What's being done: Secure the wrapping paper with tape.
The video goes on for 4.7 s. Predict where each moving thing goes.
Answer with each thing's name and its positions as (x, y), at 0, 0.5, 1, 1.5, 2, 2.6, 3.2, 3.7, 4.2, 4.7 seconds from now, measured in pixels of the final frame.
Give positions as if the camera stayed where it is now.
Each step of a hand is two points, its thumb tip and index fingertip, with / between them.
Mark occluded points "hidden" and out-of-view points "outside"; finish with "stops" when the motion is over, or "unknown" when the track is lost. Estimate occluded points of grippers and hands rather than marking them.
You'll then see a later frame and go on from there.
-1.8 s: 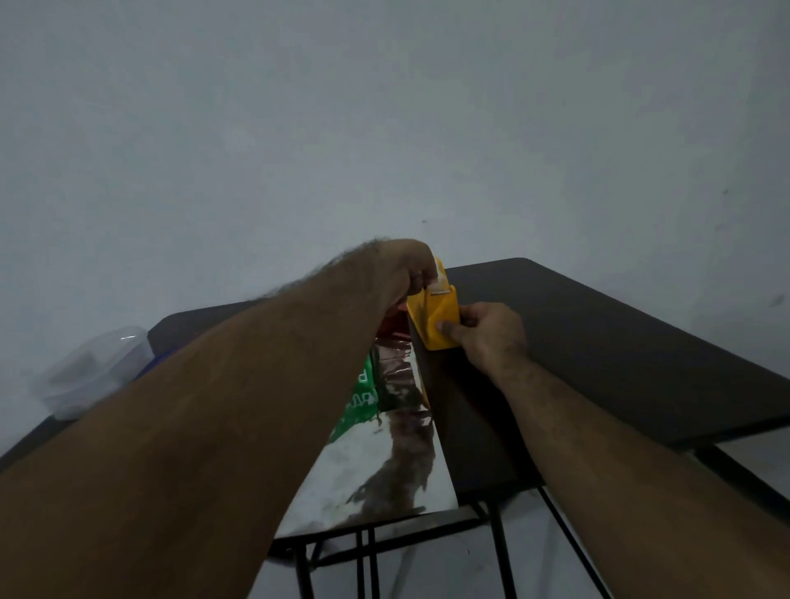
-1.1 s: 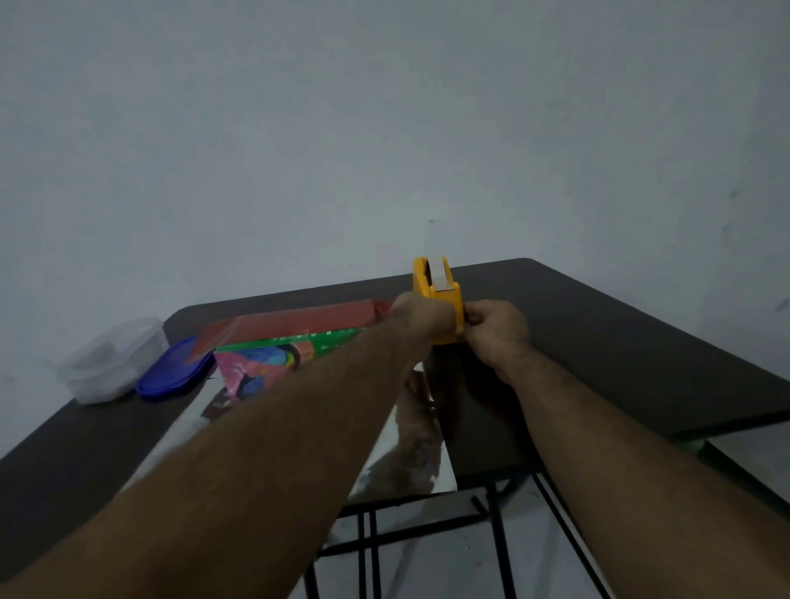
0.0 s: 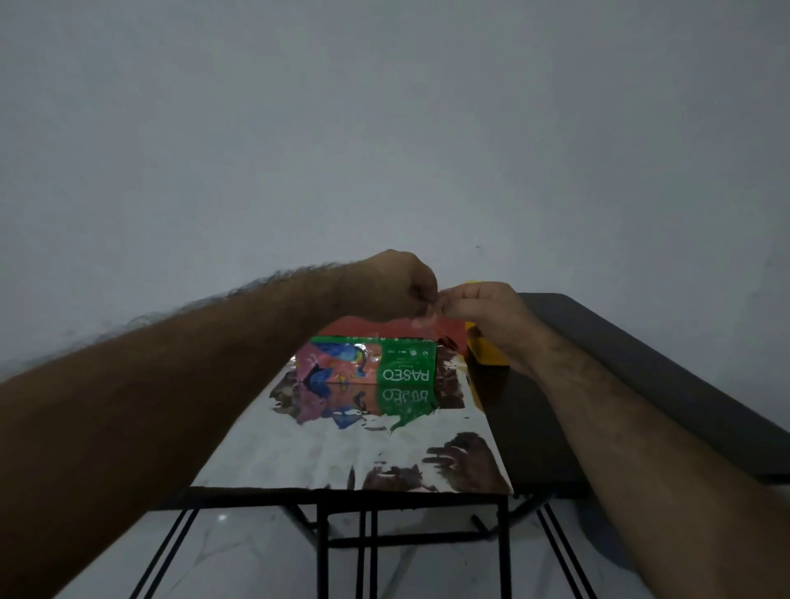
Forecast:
clear tape piece: (431, 314) (418, 308) (421, 298) (405, 304) (420, 325) (417, 336) (418, 340) hidden hidden hidden
left hand: (423, 301)/(430, 303) (412, 302)/(408, 303) (409, 305)/(405, 308) (399, 312)/(392, 312) (407, 325)/(404, 323) (405, 335)/(404, 332) (405, 339)/(390, 331) (411, 339)/(379, 328) (409, 326)/(387, 320) (489, 302)/(480, 312)
right hand: (444, 314)/(438, 314) (428, 315)/(428, 318) (425, 301)/(424, 295) (429, 361)/(428, 331) (428, 357)/(433, 326) (431, 358)/(432, 332) (431, 359)/(432, 336) (431, 359)/(434, 335) (445, 354)/(455, 327) (503, 331)/(511, 313)

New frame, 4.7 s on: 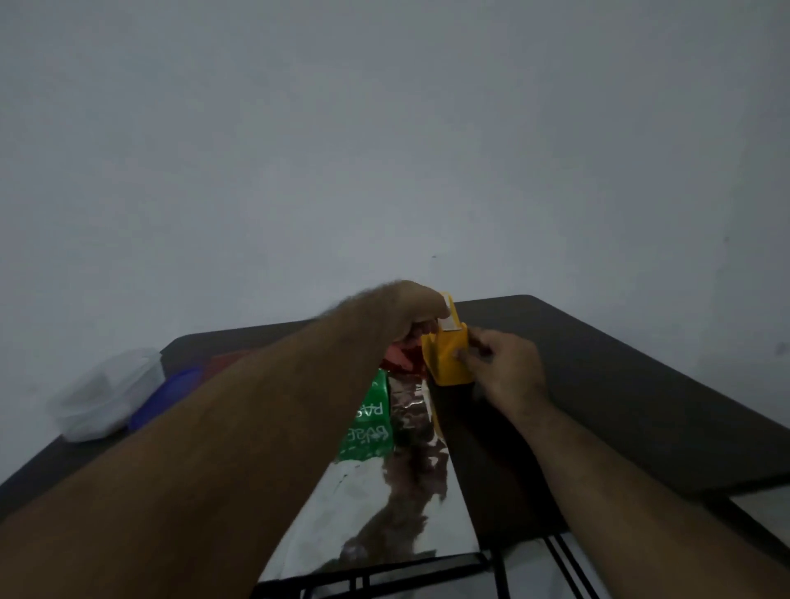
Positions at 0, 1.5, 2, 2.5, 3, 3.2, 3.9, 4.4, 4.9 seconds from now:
clear tape piece: hidden hidden (450, 327) (365, 336) (293, 341) (274, 336) (244, 339) (253, 342) (261, 365)
left hand: (439, 317)/(431, 328) (449, 341)/(436, 339) (444, 328)/(426, 329) (356, 324)/(355, 323) (288, 325)/(288, 330) (275, 323)/(253, 332) (223, 344)/(216, 343) (234, 354)/(236, 353) (240, 363)/(250, 366)
right hand: (457, 347)/(465, 325) (476, 346)/(468, 329) (475, 319)/(467, 316) (377, 338)/(373, 340) (312, 339)/(309, 344) (290, 327)/(290, 341) (266, 335)/(265, 349) (301, 401)/(304, 369) (303, 397)/(303, 355)

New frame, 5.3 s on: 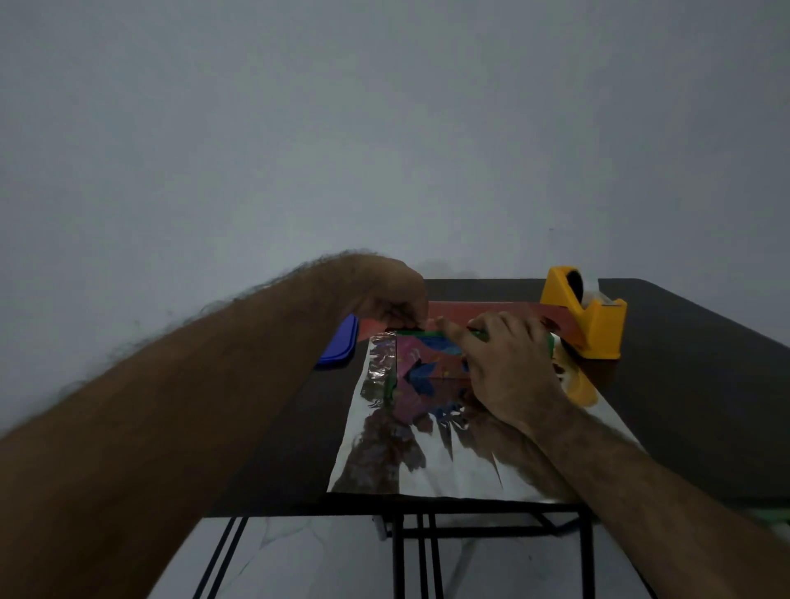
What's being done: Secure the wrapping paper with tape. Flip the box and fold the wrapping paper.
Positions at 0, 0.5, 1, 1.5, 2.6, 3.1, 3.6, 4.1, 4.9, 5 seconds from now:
Paseo tissue pack: (439, 354) (439, 354) (439, 354) (439, 354) (442, 383) (515, 449) hidden hidden (457, 342) (457, 342)
red foil wrapping paper: (452, 422) (452, 422) (452, 422) (452, 422) (480, 414) (475, 387) (456, 403) (465, 400) (460, 390) (461, 387)
left hand: (418, 320)/(421, 318) (405, 322)/(406, 324) (414, 299)/(408, 295) (406, 306)/(412, 305) (425, 310)/(401, 311) (386, 315)/(386, 316) (433, 416)/(424, 359) (426, 318)/(420, 317) (396, 335)/(386, 326) (388, 332)/(387, 323)
right hand: (474, 358)/(449, 316) (467, 364)/(449, 322) (466, 360)/(449, 321) (467, 364)/(450, 321) (479, 324)/(519, 352) (440, 360)/(492, 344) (477, 391)/(456, 340) (480, 329)/(484, 331) (520, 341)/(508, 343) (515, 338)/(509, 334)

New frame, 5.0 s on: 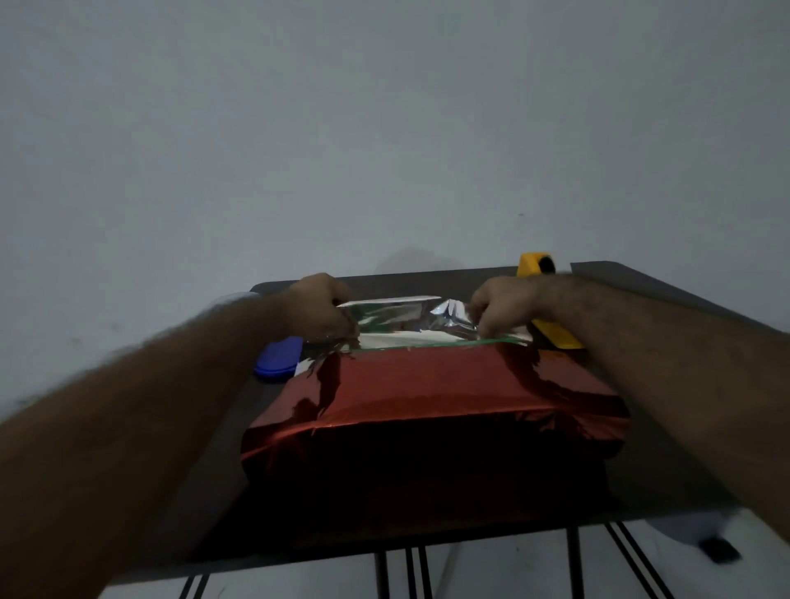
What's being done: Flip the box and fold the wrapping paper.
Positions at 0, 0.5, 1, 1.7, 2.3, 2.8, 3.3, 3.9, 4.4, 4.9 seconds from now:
red foil wrapping paper: (434, 389) (433, 385) (433, 413) (432, 425) (448, 423) (446, 425) (444, 383) (435, 356) stops
left hand: (351, 336)/(349, 326) (308, 332)/(301, 312) (275, 404)/(302, 400) (399, 456)/(402, 396) (407, 455)/(402, 383) (427, 434)/(441, 392) (439, 385)/(438, 355) (424, 366)/(427, 345) stops
right hand: (489, 333)/(482, 329) (507, 300)/(506, 277) (541, 379)/(519, 373) (494, 453)/(469, 391) (506, 439)/(498, 402) (493, 448)/(489, 405) (469, 384)/(465, 370) (466, 360)/(462, 344) (580, 263)/(593, 266) (585, 279)/(594, 287)

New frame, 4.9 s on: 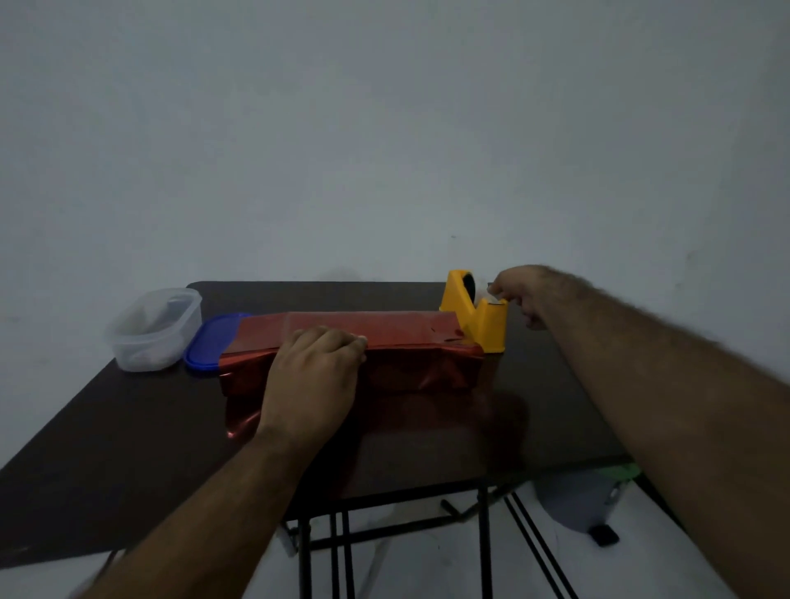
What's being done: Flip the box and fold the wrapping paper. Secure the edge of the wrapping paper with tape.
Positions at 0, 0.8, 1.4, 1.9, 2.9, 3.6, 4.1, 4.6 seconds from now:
clear tape piece: hidden hidden hidden hidden hidden (380, 320) (370, 330) (362, 339)
left hand: (355, 358)/(360, 339) (356, 357)/(361, 336) (355, 359)/(358, 337) (354, 357)/(359, 335) (358, 356)/(360, 336) (354, 357)/(339, 321) (353, 357)/(338, 334) (352, 357)/(337, 335)
right hand: (496, 293)/(503, 301) (489, 294)/(486, 290) (497, 311)/(499, 306) (495, 323)/(505, 320) (452, 294)/(453, 300) (367, 316)/(408, 311) (355, 330)/(403, 324) (359, 350)/(373, 345)

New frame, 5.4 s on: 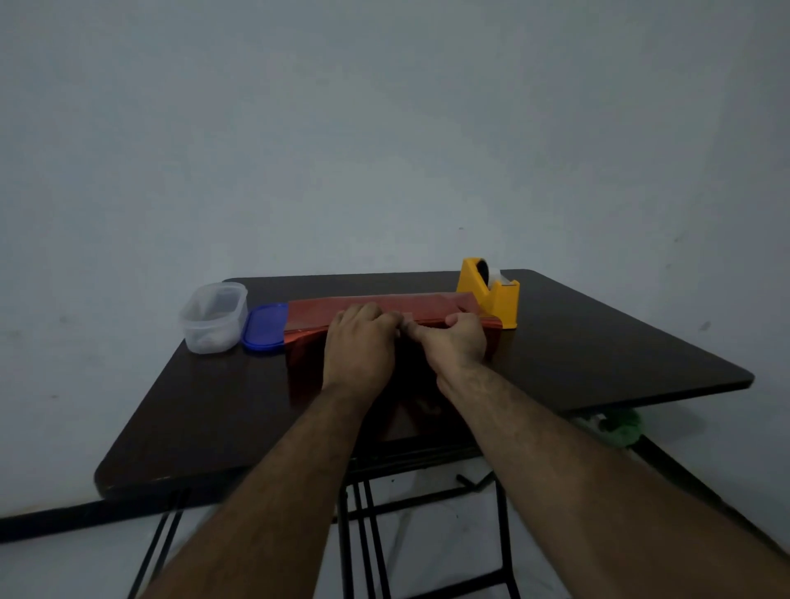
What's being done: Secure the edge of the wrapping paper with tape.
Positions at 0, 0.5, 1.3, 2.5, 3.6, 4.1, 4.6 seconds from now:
clear tape piece: hidden hidden hidden hidden hidden (511, 292) (520, 317)
left hand: (388, 333)/(397, 318) (386, 348)/(396, 317) (393, 344)/(395, 318) (403, 338)/(393, 319) stops
right hand: (403, 315)/(444, 316) (405, 339)/(436, 331) (403, 337)/(411, 310) (505, 281)/(515, 288) (513, 299)/(514, 290) (507, 303)/(520, 301) (519, 324)/(522, 319)

